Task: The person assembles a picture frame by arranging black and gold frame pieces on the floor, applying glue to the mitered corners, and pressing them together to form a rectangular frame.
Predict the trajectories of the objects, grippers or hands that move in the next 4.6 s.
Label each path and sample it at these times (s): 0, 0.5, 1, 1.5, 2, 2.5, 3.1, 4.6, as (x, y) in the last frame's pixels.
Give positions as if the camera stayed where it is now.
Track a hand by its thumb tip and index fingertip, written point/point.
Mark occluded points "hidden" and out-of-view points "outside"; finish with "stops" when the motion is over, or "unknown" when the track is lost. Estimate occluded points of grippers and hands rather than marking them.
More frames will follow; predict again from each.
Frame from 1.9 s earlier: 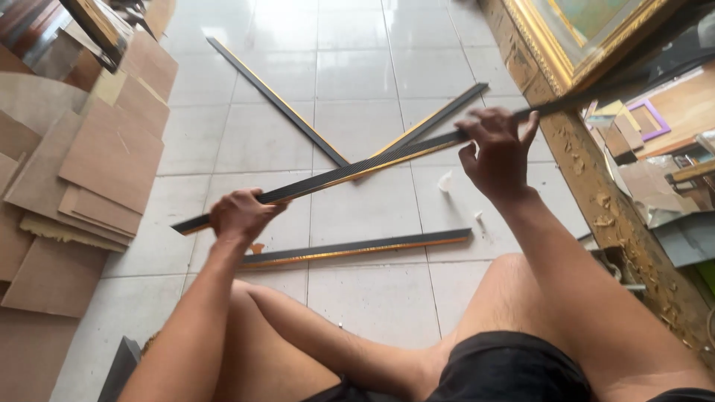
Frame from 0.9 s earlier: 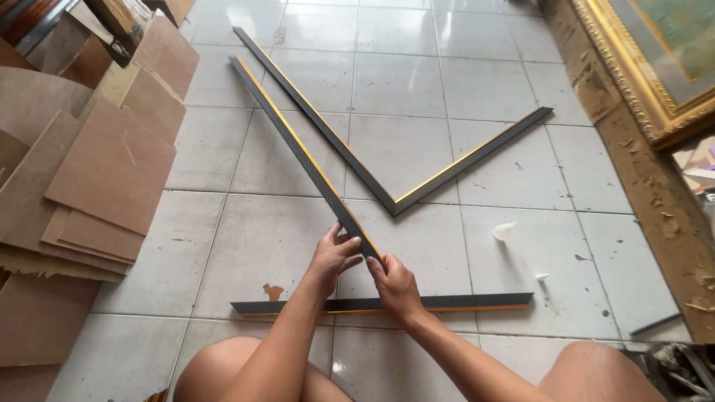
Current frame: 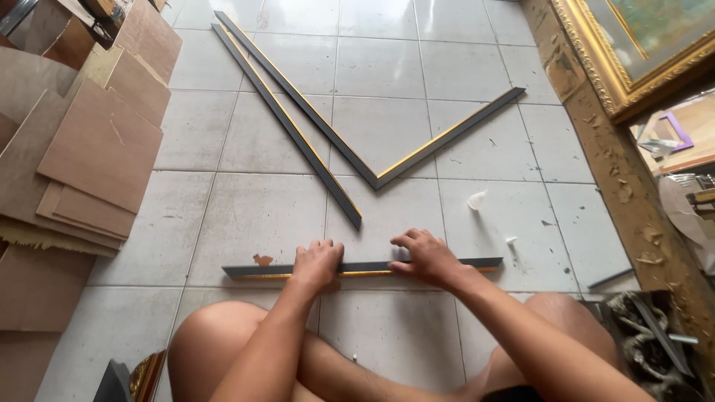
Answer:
short black and gold frame strip: (363, 269) (360, 181) (461, 159) (441, 153) (451, 155) stops
left hand: (334, 282)/(338, 261) (297, 224)/(293, 196) (338, 221)/(353, 199) (372, 227)/(376, 208) (378, 231)/(380, 212) (379, 229)/(380, 210) (380, 231)/(382, 210) (378, 229)/(386, 215)
right hand: (393, 264)/(392, 243) (417, 251)/(429, 259) (431, 213)/(449, 213) (414, 212)/(430, 190) (410, 200)/(413, 189) (409, 203)/(404, 198) (406, 204)/(404, 196) (407, 211)/(406, 196)

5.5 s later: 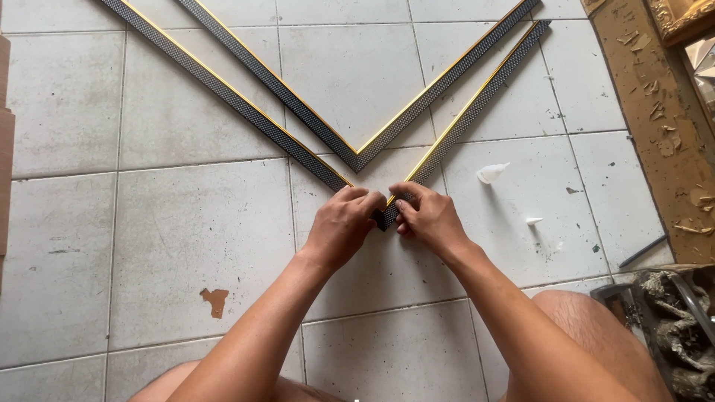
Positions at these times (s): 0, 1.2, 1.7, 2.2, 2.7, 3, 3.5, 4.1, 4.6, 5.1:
long black and gold frame strip: (227, 95) (227, 94) (226, 93) (222, 87) (209, 76) (222, 93) (236, 96) stops
small white glue bottle: (490, 173) (490, 173) (490, 173) (490, 173) (475, 171) (416, 240) (409, 246) stops
left hand: (369, 226)/(376, 209) (374, 216)/(390, 208) (378, 218)/(392, 215) (383, 218)/(391, 223) (383, 217)/(389, 225) (383, 219)/(388, 227) (383, 218)/(390, 225) stops
right hand: (400, 204)/(391, 193) (389, 217)/(416, 214) (389, 214)/(413, 217) (444, 208)/(462, 202) (465, 171)/(469, 168) (411, 250)/(416, 241) (407, 255)/(413, 249) (405, 252)/(413, 249) stops

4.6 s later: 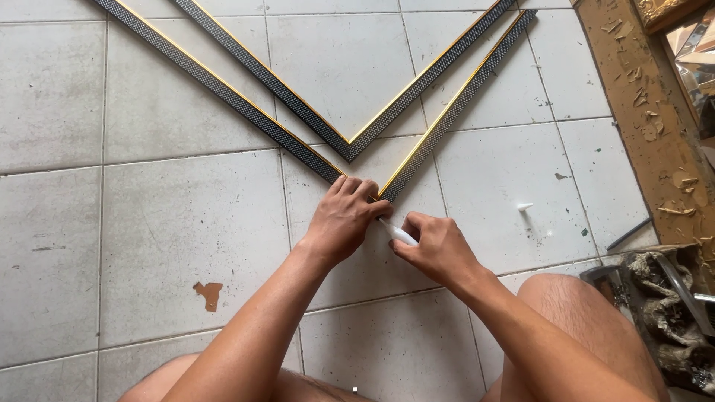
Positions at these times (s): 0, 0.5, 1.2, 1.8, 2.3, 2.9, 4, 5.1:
long black and gold frame strip: (221, 88) (220, 88) (220, 88) (217, 86) (215, 85) (214, 84) (210, 83) (206, 71)
short black and gold frame strip: (456, 111) (456, 111) (455, 111) (456, 110) (456, 110) (457, 110) (455, 109) (470, 105)
small white glue bottle: (400, 234) (400, 234) (427, 223) (476, 181) stops
left hand: (374, 211)/(383, 216) (373, 210)/(384, 215) (374, 211)/(383, 216) (374, 210)/(385, 213) (376, 212)/(384, 213) (364, 213)/(382, 188) (361, 210)/(367, 190) (358, 158)/(351, 147)
right hand: (397, 244)/(405, 243) (395, 240)/(405, 239) (427, 232)/(428, 220) (471, 192)/(488, 181) (385, 245)/(378, 217) (396, 231)/(398, 239) (380, 242)/(402, 255) (433, 170)/(416, 170)

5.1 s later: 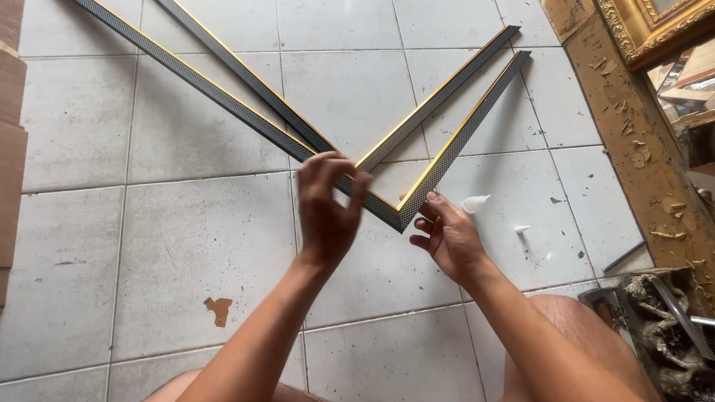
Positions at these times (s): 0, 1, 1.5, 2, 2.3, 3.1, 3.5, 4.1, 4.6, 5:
long black and gold frame strip: (229, 103) (244, 54) (251, 53) (284, 46) (289, 41) (314, 53) (317, 53) (314, 50) stops
short black and gold frame strip: (467, 134) (544, 111) (509, 321) (489, 328) (459, 336) (442, 349) (448, 348) stops
small white glue bottle: (474, 204) (474, 204) (474, 204) (474, 204) (474, 204) (421, 207) (414, 223) (408, 216) (419, 233) (412, 234)
left hand: (363, 181)/(356, 171) (332, 159)/(309, 125) (364, 170)/(305, 109) (365, 166)/(308, 80) (353, 169)/(300, 69) (350, 182)/(316, 81) stops
right hand: (433, 193)/(417, 193) (420, 203)/(422, 181) (403, 238)/(405, 214) (398, 248)/(407, 215) (501, 206)/(514, 191) (408, 227)/(400, 214) (403, 239)/(387, 235) (404, 225)/(385, 234) (402, 246)/(401, 255) (392, 246)/(395, 257)

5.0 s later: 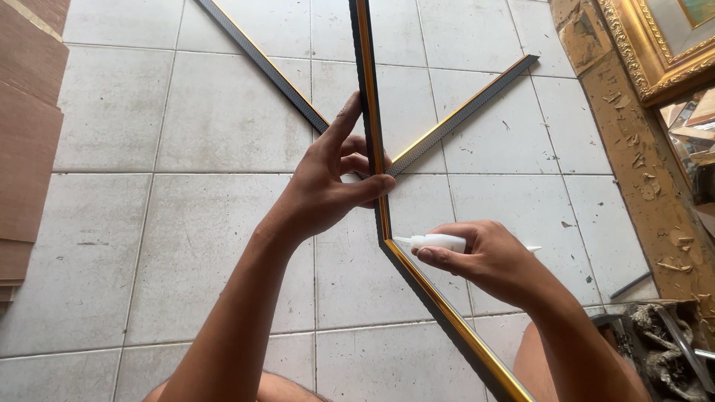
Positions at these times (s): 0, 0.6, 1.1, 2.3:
long black and gold frame strip: (365, 61) (367, 63) (368, 62) (332, 43)
short black and gold frame strip: (476, 348) (476, 348) (477, 348) (519, 329)
small white glue bottle: (437, 242) (435, 244) (436, 243) (505, 197)
left hand: (391, 185)/(362, 91) (393, 184)/(363, 91) (393, 185)/(362, 92) (409, 162)/(349, 61)
right hand: (418, 252)/(417, 264) (417, 252)/(420, 268) (418, 253)/(419, 267) (507, 201)/(487, 211)

